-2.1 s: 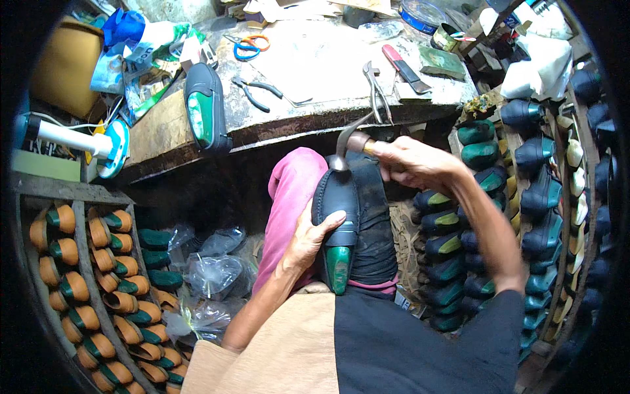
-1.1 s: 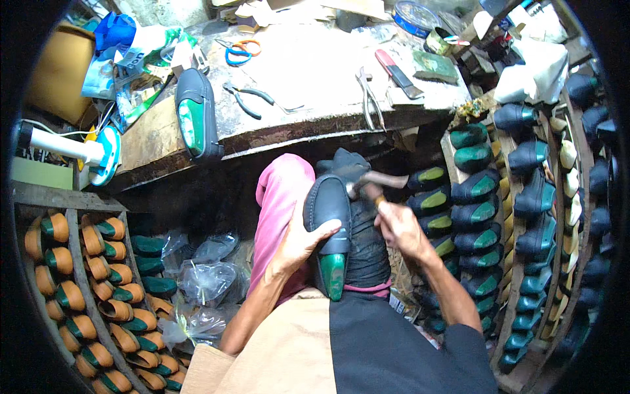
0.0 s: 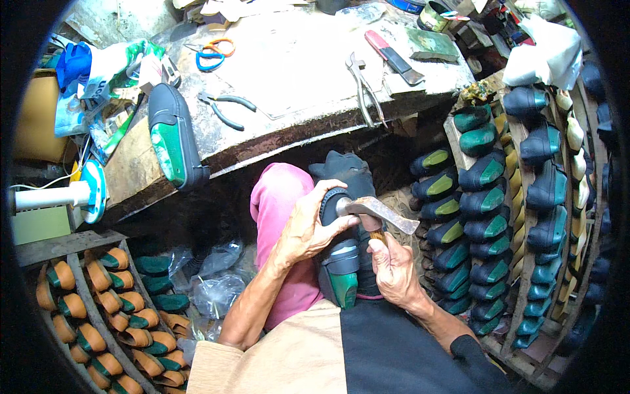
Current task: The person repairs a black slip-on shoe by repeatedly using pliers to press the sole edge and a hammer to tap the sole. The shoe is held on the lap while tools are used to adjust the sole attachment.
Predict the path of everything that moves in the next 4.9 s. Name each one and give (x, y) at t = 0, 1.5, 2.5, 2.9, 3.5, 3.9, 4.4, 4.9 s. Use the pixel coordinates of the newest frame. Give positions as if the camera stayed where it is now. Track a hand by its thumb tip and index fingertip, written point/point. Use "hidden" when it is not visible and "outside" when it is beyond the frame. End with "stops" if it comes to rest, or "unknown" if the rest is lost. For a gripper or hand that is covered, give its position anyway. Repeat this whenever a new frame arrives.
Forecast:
black loafer on green last: (338, 246) (336, 248) (337, 248) (334, 247) (333, 242) (329, 237) (322, 242) (323, 234)
wooden-handled cobbler's hammer: (371, 222) (368, 206) (374, 217) (351, 140) (399, 194) (406, 199) (404, 201) hidden
left hand: (357, 222)/(344, 186) (345, 206)/(334, 185) (352, 222)/(341, 187) (338, 206)/(332, 188) (308, 189)/(316, 181) (293, 207)/(316, 199) (304, 239)/(318, 217) (282, 218)/(318, 206)
right hand: (370, 242)/(369, 249) (381, 215)/(397, 195) (378, 233)/(392, 223) (365, 152)/(385, 183) (407, 197)/(385, 228) (413, 209)/(385, 232) (399, 214)/(392, 226) (361, 144)/(368, 145)

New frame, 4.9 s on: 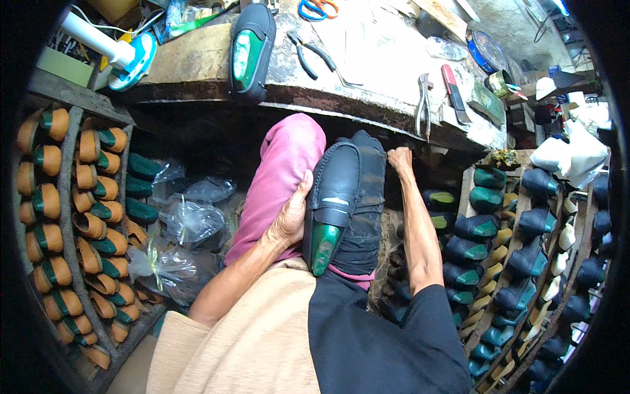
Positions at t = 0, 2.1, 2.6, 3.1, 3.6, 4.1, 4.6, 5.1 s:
black loafer on green last: (332, 204) (308, 198) (342, 206) (353, 212) (341, 201) (342, 199) (355, 192) (332, 196)
wooden-handled cobbler's hammer: hidden (363, 232) (398, 232) (428, 253) (459, 243) (436, 228) (426, 222) (405, 146)
left hand: (305, 171)/(338, 179) (301, 223)/(293, 186) (344, 235)/(348, 203) (380, 235)/(381, 215) (389, 238)/(400, 206) (375, 225)/(388, 197) (369, 199)/(363, 152) (333, 179)/(340, 133)
right hand: (387, 153)/(392, 158) (357, 265)/(359, 258) (396, 267)/(393, 265) (427, 278)/(431, 278) (451, 271)/(451, 276) (440, 261)/(450, 268) (410, 244)/(405, 252) (387, 162)/(393, 163)

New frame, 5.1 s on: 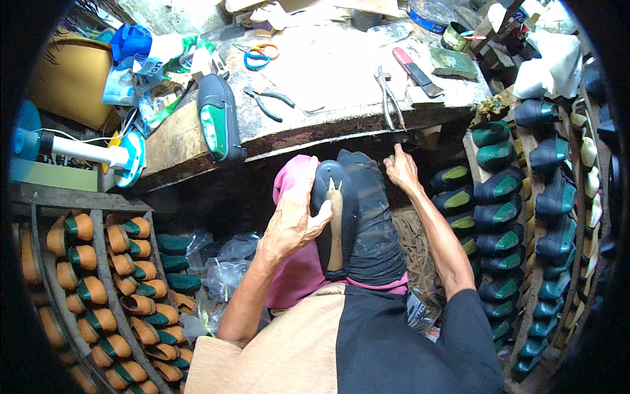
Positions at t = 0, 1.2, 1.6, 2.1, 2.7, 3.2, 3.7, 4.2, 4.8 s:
black loafer on green last: (334, 219) (331, 214) (347, 215) (340, 222) (339, 218) (326, 236) (285, 259) (294, 252) (308, 228)
black-handled cutting pliers: (266, 100) (273, 93) (304, 119) (371, 229) (368, 204) (293, 123) (258, 116) stops
steel lasting pincers: (389, 97) (389, 97) (389, 97) (389, 97) (389, 97) (389, 97) (389, 97) (391, 86) (410, 222)
left hand: (329, 203)/(319, 160) (310, 161)/(325, 157) (315, 155)/(342, 154) (359, 210)/(343, 162) (338, 182)/(340, 159) (342, 226)/(329, 197) (262, 277)/(257, 247) (265, 253)/(264, 241) (320, 235)/(280, 190)
right hand: (389, 163)/(394, 161) (271, 99)/(284, 92) (301, 107)/(303, 116) (378, 224)/(379, 250) (371, 216)/(384, 215) (300, 137)/(315, 128) (379, 105)/(392, 94) (387, 94)/(395, 92) (404, 237)/(404, 234)

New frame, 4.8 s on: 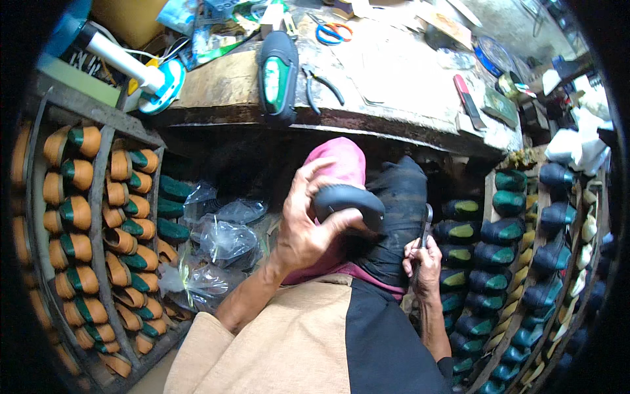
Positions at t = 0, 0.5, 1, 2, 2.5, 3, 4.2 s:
black loafer on green last: (348, 208) (379, 249) (389, 232) (375, 226) stops
steel lasting pincers: (425, 234) (418, 239) (421, 226) (409, 270) (411, 236) (413, 228) (409, 242)
left hand: (358, 218)/(332, 163) (382, 284)/(395, 233) (395, 255)/(408, 218) (384, 208)/(383, 176) (389, 220)/(386, 184) (385, 211)/(389, 194) (394, 223)/(405, 207)
right hand: (416, 247)/(416, 245) (407, 245)/(405, 241) (413, 236)/(407, 238) (403, 277)/(394, 283) (412, 255)/(407, 262) (424, 254)/(437, 260) (414, 274)/(419, 277)

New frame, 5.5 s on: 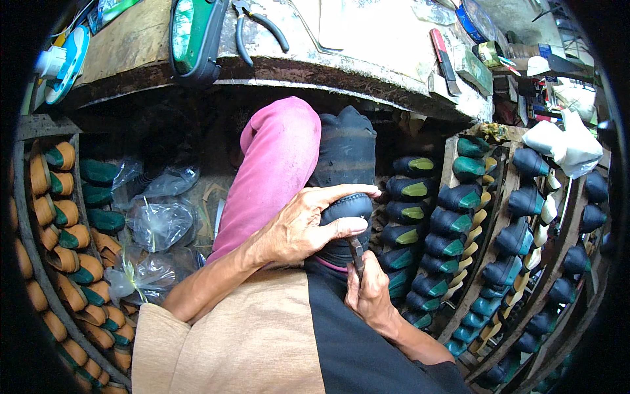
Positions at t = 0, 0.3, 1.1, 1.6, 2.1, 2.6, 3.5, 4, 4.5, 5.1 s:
black loafer on green last: (340, 217) (338, 214) (335, 228) (319, 194) (313, 192) (316, 190) (322, 196) (323, 202) (332, 207) (330, 206)
steel lasting pincers: (357, 256) (358, 251) (392, 258) (408, 79) (376, 19) (402, 17) (395, 26) (398, 130) (394, 163) (382, 199)
left hand: (362, 226)/(372, 194) (358, 224)/(369, 190) (376, 243)/(385, 210) (352, 172)/(359, 157) (344, 169)/(353, 155) (347, 170)/(354, 156) (354, 175)/(360, 162) (361, 180)/(356, 164) (367, 186)/(363, 171) (367, 188)/(355, 160)
right hand: (349, 268)/(357, 265) (348, 262)/(355, 257) (382, 270)/(377, 280) (400, 102)/(410, 109) (373, 30)/(378, 24) (394, 31)/(402, 35) (395, 44)/(403, 42) (375, 151)/(375, 155) (368, 183)/(370, 180) (373, 233)/(389, 203)

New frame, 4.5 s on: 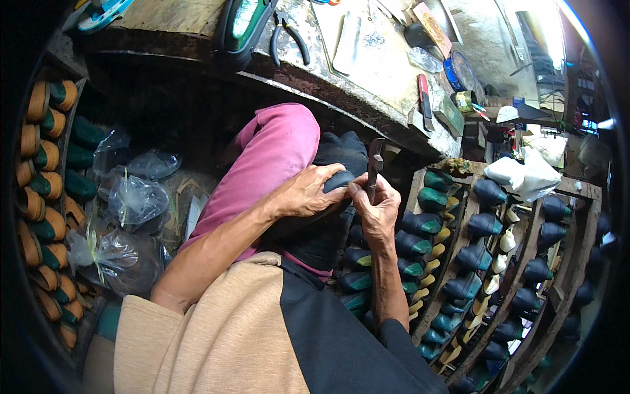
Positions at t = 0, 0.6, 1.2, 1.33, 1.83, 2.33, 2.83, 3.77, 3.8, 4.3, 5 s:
black loafer on green last: (313, 207) (311, 206) (311, 202) (309, 205) (307, 205) (297, 182) (303, 184) (300, 189) (299, 188) (300, 184) (308, 183)
steel lasting pincers: (374, 172) (362, 199) (370, 203) (367, 198) (347, 201) (330, 238) (309, 238) (319, 215) (319, 215) (320, 214) (316, 212)
left hand: (347, 191)/(344, 180) (348, 192)/(338, 170) (341, 191)/(336, 175) (340, 195)/(339, 176) (340, 196)/(340, 179) (290, 160)/(288, 128) (283, 175)/(286, 136) (284, 175)/(286, 168) (283, 173)/(286, 167) (289, 175)/(292, 163) (314, 170)/(300, 161)
right hand: (350, 186)/(352, 185) (352, 227)/(367, 204) (354, 229)/(379, 194) (357, 229)/(379, 194) (345, 233)/(364, 201) (327, 258)/(339, 248) (306, 259)/(310, 270) (325, 244)/(332, 239) (326, 243)/(332, 237) (323, 243)/(336, 237) (319, 234)/(329, 228)

